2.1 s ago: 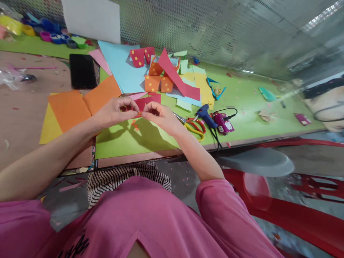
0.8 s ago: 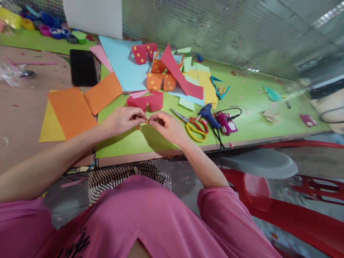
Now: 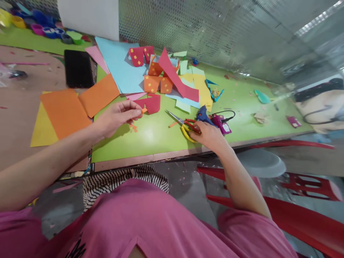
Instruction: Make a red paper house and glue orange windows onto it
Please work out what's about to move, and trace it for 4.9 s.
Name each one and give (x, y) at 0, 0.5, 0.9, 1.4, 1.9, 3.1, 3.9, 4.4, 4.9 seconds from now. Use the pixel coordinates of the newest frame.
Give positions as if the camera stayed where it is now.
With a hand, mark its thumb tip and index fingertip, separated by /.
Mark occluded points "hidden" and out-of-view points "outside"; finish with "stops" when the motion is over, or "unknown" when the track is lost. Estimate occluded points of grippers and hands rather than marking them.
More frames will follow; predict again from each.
red and yellow handled scissors: (184, 125) (186, 133) (171, 138) (169, 138) (173, 135) (175, 132) stops
notched red paper house piece: (148, 105) (148, 105) (148, 105) (148, 105) (148, 105) (133, 108) (143, 101) (138, 103) (139, 104)
left hand: (143, 113)/(139, 113) (141, 109)/(138, 110) (141, 109)/(139, 111) (141, 111)/(139, 112) (140, 109)/(139, 111) (132, 99)/(129, 101) (126, 111)/(123, 114) (129, 109)/(127, 116) (129, 111)/(131, 113)
right hand: (190, 132)/(192, 127) (184, 143)/(184, 137) (165, 150)/(176, 146) (164, 149)/(173, 146) (178, 140)/(177, 133) (137, 98)/(140, 103) (131, 103)/(131, 110) (135, 103)/(135, 110) (134, 103)/(134, 110)

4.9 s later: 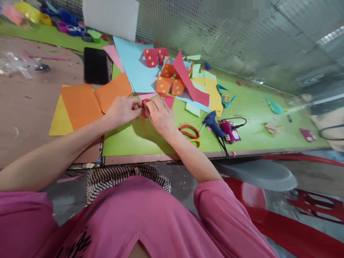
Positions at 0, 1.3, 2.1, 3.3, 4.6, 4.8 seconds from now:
left hand: (140, 110)/(142, 112) (141, 106)/(142, 107) (140, 104)/(137, 105) (140, 103)/(135, 105) (141, 105)/(137, 108) (141, 106)/(137, 108)
right hand: (147, 102)/(145, 110) (143, 111)/(140, 97) (170, 132)/(169, 125) (160, 129)/(159, 131) (201, 130)/(205, 124) (207, 127)/(208, 127)

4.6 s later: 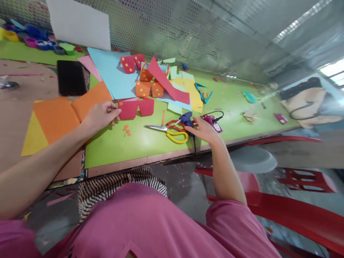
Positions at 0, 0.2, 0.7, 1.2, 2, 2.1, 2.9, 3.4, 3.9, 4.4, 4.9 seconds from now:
blue hot glue gun: (187, 119) (187, 118) (150, 115) (137, 115) (138, 115) (138, 116) (141, 116) (183, 111) (186, 116) stops
right hand: (185, 126)/(188, 121) (189, 123)/(191, 123) (153, 123)/(152, 126) (138, 122)/(146, 127) (136, 123)/(147, 127) (136, 122)/(147, 127) (138, 122)/(148, 129) (174, 120)/(185, 119) (178, 118)/(178, 117) (128, 130)/(129, 130) (132, 115)/(134, 116)

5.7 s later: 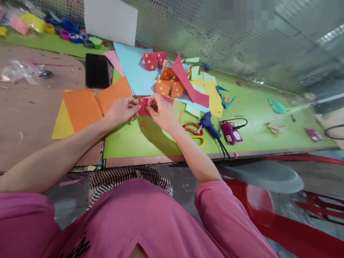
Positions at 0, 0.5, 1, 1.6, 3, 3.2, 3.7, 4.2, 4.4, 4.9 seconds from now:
notched red paper house piece: (149, 105) (148, 106) (148, 106) (153, 103) (151, 110) (151, 110) (151, 108) (154, 102) (156, 106) (156, 107)
small orange paper square: (147, 100) (147, 101) hidden hidden hidden hidden hidden (142, 102) (145, 105) (144, 109)
right hand: (148, 108)/(149, 105) (148, 106)/(146, 106) (146, 107)/(145, 106) (151, 112)/(142, 105) (147, 110)/(152, 110) (147, 109)/(152, 110) (144, 107)/(151, 109) (157, 112)/(157, 114) (176, 123)/(175, 126) (210, 131)/(211, 122)

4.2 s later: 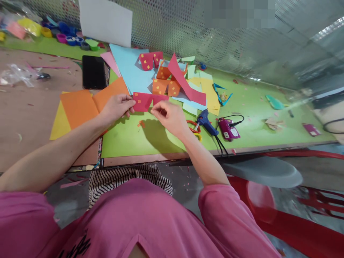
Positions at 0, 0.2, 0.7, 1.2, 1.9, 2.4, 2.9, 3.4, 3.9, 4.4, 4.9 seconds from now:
blue hot glue gun: (204, 119) (204, 119) (205, 121) (218, 110) (178, 113) (174, 115) (167, 113) (165, 115) (164, 117) stops
small orange paper square: (136, 95) (139, 98) (137, 102) (137, 101) (137, 100) (137, 98) stops
small orange paper square: (139, 101) (142, 105) (141, 108) (141, 107) hidden hidden (141, 104) stops
left hand: (135, 102)/(134, 104) (136, 104)/(135, 106) (139, 107)/(135, 110) (139, 110)/(135, 113) (141, 107)/(136, 106) (139, 103)/(134, 113) (137, 107)/(135, 112) (137, 104)/(134, 111) stops
right hand: (153, 110)/(154, 113) (173, 121)/(172, 124) (207, 129)/(208, 120) (209, 118)/(208, 116) (175, 121)/(171, 122) (169, 122)/(166, 127) (158, 120)/(164, 127) (157, 120)/(162, 128) (157, 122)/(162, 130) stops

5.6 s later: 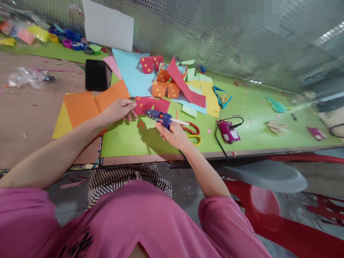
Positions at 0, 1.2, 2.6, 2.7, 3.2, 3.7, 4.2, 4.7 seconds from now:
blue hot glue gun: (161, 118) (196, 125) stops
right hand: (154, 124)/(160, 131) (198, 134)/(197, 126) (149, 120)/(148, 122) (148, 121)/(147, 122) (142, 122)/(140, 122) (146, 115)/(145, 116) (143, 110)/(143, 112) (149, 113)/(153, 116)

